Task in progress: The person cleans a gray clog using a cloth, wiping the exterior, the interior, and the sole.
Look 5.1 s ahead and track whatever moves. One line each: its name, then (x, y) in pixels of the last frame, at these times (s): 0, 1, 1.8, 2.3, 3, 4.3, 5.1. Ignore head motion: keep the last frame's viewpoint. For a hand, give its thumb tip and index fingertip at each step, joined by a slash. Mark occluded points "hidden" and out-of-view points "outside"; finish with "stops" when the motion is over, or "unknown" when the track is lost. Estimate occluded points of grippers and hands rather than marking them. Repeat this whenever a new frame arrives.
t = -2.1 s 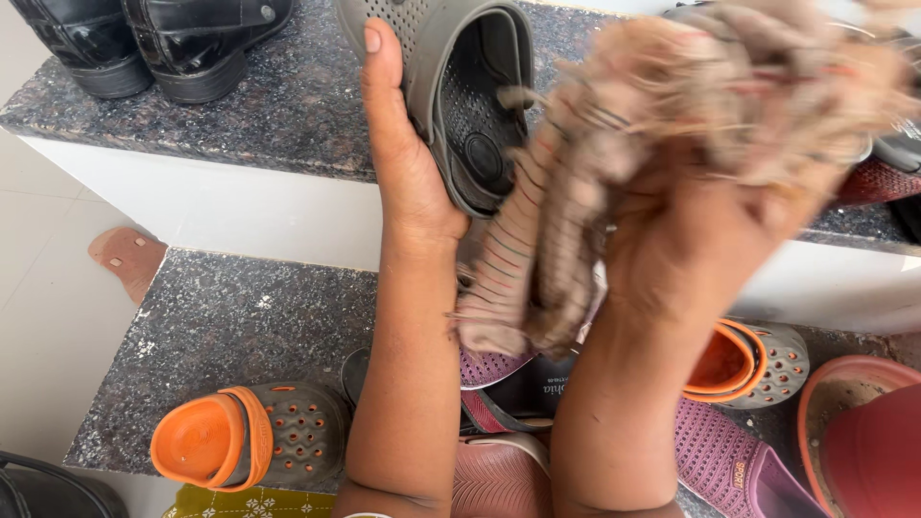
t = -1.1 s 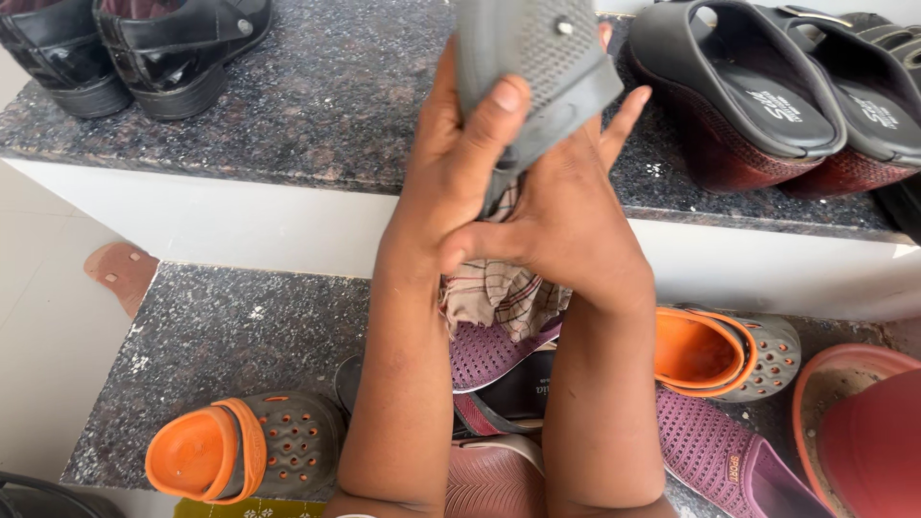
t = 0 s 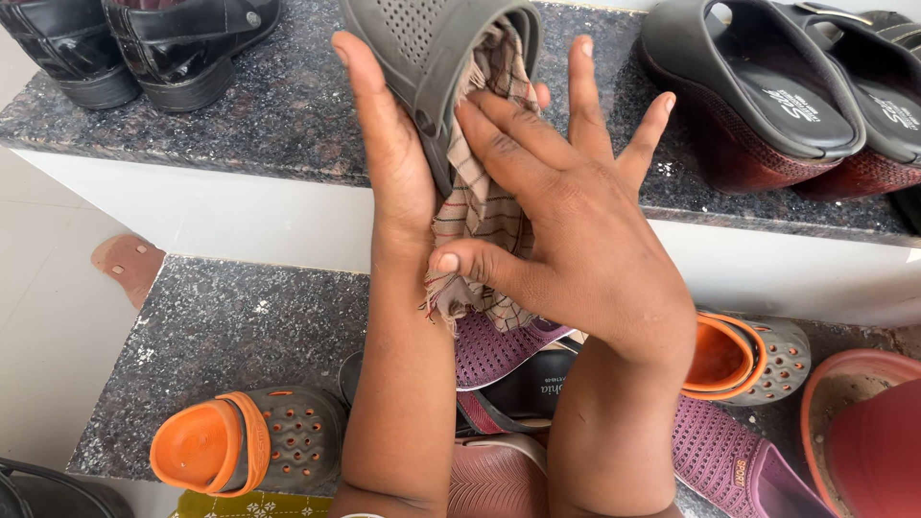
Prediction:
gray perforated clog: (439, 58) (445, 66) (585, 103) (445, 121) (448, 142) (373, 130) (454, 113)
beige plaid cloth: (478, 209) (499, 200) (556, 267) (484, 297) (489, 288) (478, 249) (479, 289)
left hand: (339, 65)/(476, 52) (355, 40)/(497, 47) (536, 128)/(521, 52) (303, 72)/outside (347, 95)/(417, 26) (247, 77)/(302, 5) (342, 82)/(440, 62)
right hand: (437, 263)/(467, 111) (490, 237)/(493, 182) (530, 182)/(553, 82) (425, 222)/(479, 172) (455, 296)/(433, 166) (469, 306)/(445, 222) (404, 262)/(436, 104)

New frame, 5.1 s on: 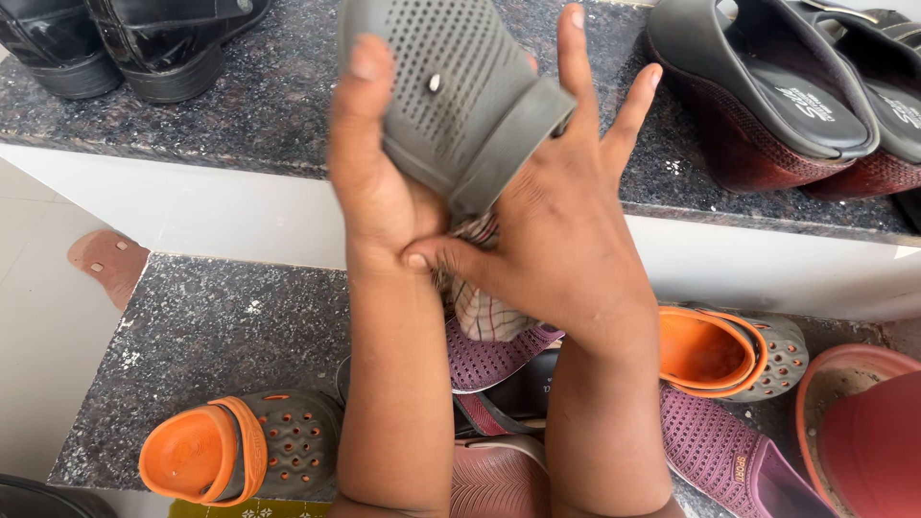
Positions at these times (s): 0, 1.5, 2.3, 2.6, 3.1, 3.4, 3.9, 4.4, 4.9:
gray perforated clog: (460, 108) (387, 62) (414, 83) (434, 87) (416, 70) (397, 68) (407, 42) (394, 28) (423, 48)
beige plaid cloth: (486, 295) (482, 213) (541, 272) (577, 220) (469, 294) (512, 250) (485, 262) (490, 248) (517, 244)
left hand: (341, 73)/(445, 53) (313, 58)/(392, 18) (288, 41)/(413, 23) (313, 43)/(439, 21) (344, 39)/(381, 3) (300, 61)/(383, 24) (368, 56)/outside (427, 38)/outside (393, 98)/outside
right hand: (406, 267)/(441, 98) (482, 227)/(526, 178) (616, 143)/(637, 132) (702, 119)/(761, 103) (431, 238)/(435, 156) (518, 157)/(555, 87) (470, 198)/(448, 158) (455, 163)/(468, 115) (525, 142)/(539, 100)

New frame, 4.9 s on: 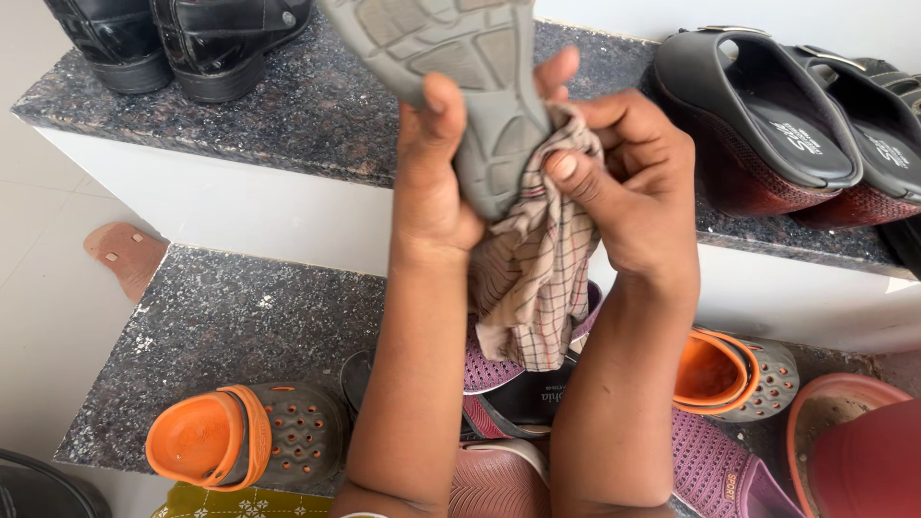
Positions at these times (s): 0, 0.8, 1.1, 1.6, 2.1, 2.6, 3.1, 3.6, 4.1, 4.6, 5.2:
gray perforated clog: (468, 72) (544, 153) (540, 152) (544, 164) (562, 168) (574, 146) (553, 152) (543, 107) (552, 145) (541, 156) (556, 147)
beige plaid cloth: (535, 252) (599, 218) (596, 244) (591, 261) (609, 231) (604, 275) (602, 243) (583, 259) (606, 273) (594, 270) (592, 233)
left hand: (443, 114)/(474, 18) (587, 179)/(575, 103) (572, 182)/(564, 44) (584, 204)/(591, 51) (603, 217)/(598, 72) (589, 167)/(554, 14) (544, 72)/(556, 24) (525, 63)/(526, 44) (521, 65)/(524, 53) (579, 91)/(544, 90) (564, 101)/(550, 101)
right hand: (549, 160)/(563, 123) (617, 91)/(652, 45) (576, 181)/(579, 126) (551, 184)/(560, 136) (657, 84)/(665, 68) (601, 173)/(629, 166) (584, 132)/(619, 82) (557, 154)/(579, 116) (620, 198)/(629, 164) (577, 191)/(583, 155) (630, 100)/(652, 104)

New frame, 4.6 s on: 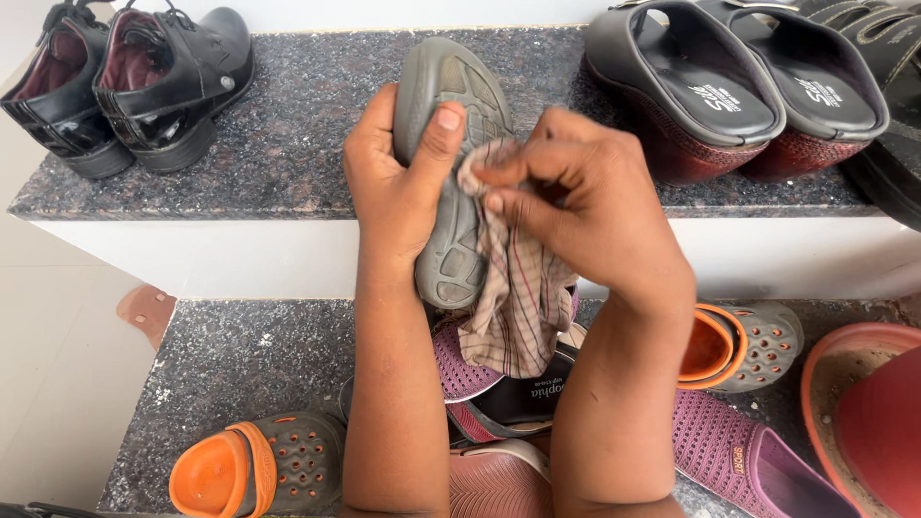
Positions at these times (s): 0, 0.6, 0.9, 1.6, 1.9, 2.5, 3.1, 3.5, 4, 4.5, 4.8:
gray perforated clog: (453, 173) (462, 163) (494, 177) (402, 138) (415, 128) (401, 105) (356, 101) (408, 104) (374, 79) (367, 88) (362, 96)
beige plaid cloth: (515, 273) (511, 237) (549, 233) (522, 302) (501, 273) (463, 275) (487, 280) (494, 278) (443, 240) (460, 241) (464, 254)
left hand: (462, 110)/(449, 110) (444, 125)/(456, 119) (485, 143)/(484, 113) (333, 109)/(365, 109) (371, 107)/(382, 91) (390, 101)/(379, 97) (283, 128)/(276, 89) (428, 190)/(376, 49) (381, 101)/(397, 60) (375, 96)/(360, 66) (381, 103)/(351, 67)
right hand: (486, 201)/(480, 167) (518, 106)/(536, 107) (573, 73)/(583, 68) (518, 254)/(501, 233) (478, 169)/(480, 143) (431, 189)/(436, 161) (467, 200)/(463, 176) (470, 181)/(479, 166) (422, 142)/(431, 135) (457, 159)/(467, 129) (433, 179)/(438, 151)

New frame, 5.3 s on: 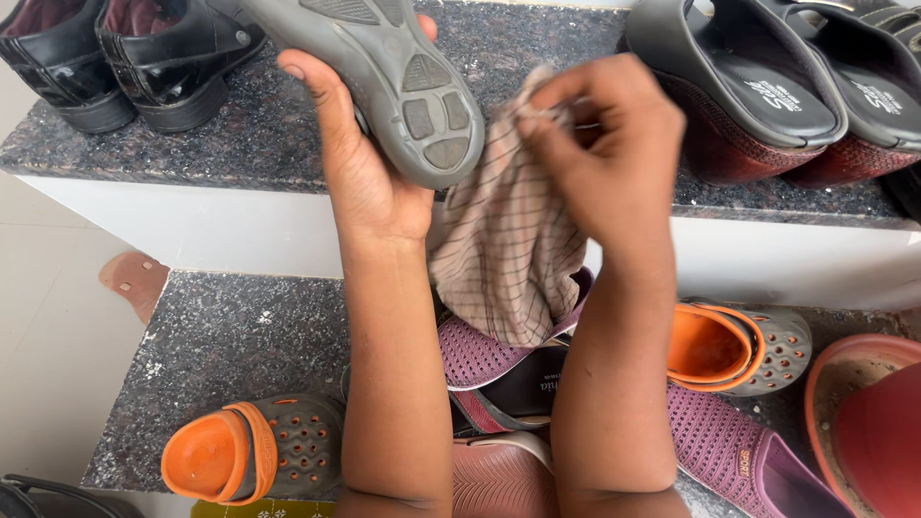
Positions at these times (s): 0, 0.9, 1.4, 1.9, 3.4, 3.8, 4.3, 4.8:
gray perforated clog: (377, 58) (381, 64) (424, 77) (393, 72) (409, 100) (484, 71) (580, 131) (496, 89)
beige plaid cloth: (507, 230) (497, 264) (495, 233) (491, 288) (520, 251) (598, 183) (597, 230) (531, 208)
left hand: (284, 80)/(361, 8) (279, 101)/(366, 19) (342, 93)/(440, 46) (300, 98)/(397, 34) (364, 100)/(417, 80) (381, 76)/(440, 32) (572, 143)/(520, 141) (493, 75)/(464, 92)
right hand: (528, 108)/(542, 97) (488, 206)/(489, 178) (512, 104)/(529, 107) (481, 232)/(480, 211) (502, 149)/(516, 142) (686, 63)/(699, 66) (769, 39)/(762, 45) (544, 61)/(568, 47)

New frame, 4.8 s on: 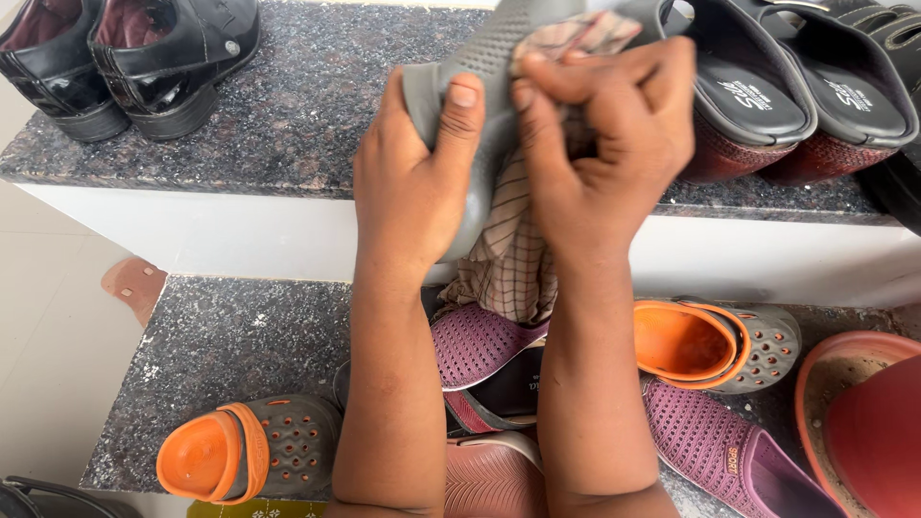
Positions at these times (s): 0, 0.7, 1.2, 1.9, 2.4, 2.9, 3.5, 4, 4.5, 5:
gray perforated clog: (482, 101) (427, 112) (442, 108) (506, 179) (501, 155) (421, 108) (393, 90) (515, 137) (430, 117) (437, 117)
beige plaid cloth: (515, 216) (486, 286) (495, 230) (568, 213) (560, 199) (491, 231) (509, 281) (554, 209) (502, 231) (496, 240)
left hand: (477, 88)/(453, 103) (334, 75)/(383, 57) (377, 73)/(388, 23) (496, 153)/(499, 130) (471, 119)/(479, 91) (365, 81)/(379, 54) (323, 76)/(311, 60) (532, 187)/(495, 85) (440, 141)/(389, 79) (444, 144)/(430, 105)
right hand: (525, 75)/(546, 62) (462, 262)/(451, 245) (447, 157)/(457, 132) (631, 57)/(625, 63) (620, 63)/(614, 86) (497, 97)/(506, 115) (506, 198)/(514, 194) (614, 51)/(625, 58) (477, 188)/(487, 117) (470, 193)/(502, 155)

